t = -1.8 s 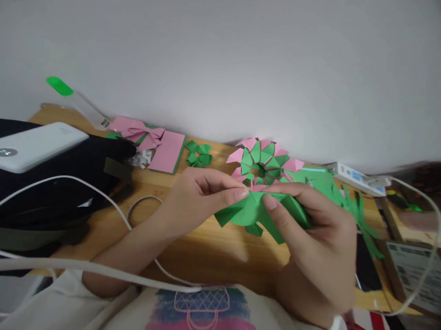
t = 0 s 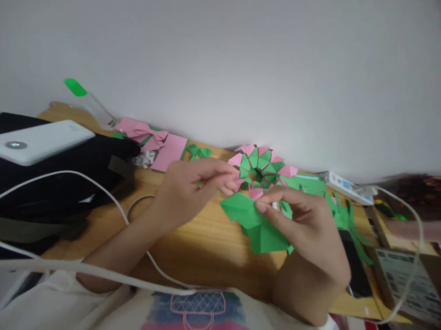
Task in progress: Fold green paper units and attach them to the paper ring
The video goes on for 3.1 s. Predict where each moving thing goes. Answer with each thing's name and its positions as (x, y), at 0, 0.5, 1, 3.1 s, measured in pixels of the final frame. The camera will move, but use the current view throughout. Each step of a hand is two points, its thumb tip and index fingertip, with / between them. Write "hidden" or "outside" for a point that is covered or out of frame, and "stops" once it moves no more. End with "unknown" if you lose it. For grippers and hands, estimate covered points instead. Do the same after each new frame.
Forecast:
creased green paper sheet: (256, 222) (230, 213) (230, 218) (254, 247)
left hand: (232, 175)/(240, 177) (234, 169)/(226, 184) (235, 176)/(246, 158) (244, 227)/(279, 204)
right hand: (257, 202)/(256, 211) (254, 196)/(250, 197) (245, 216)/(253, 211) (270, 250)/(269, 233)

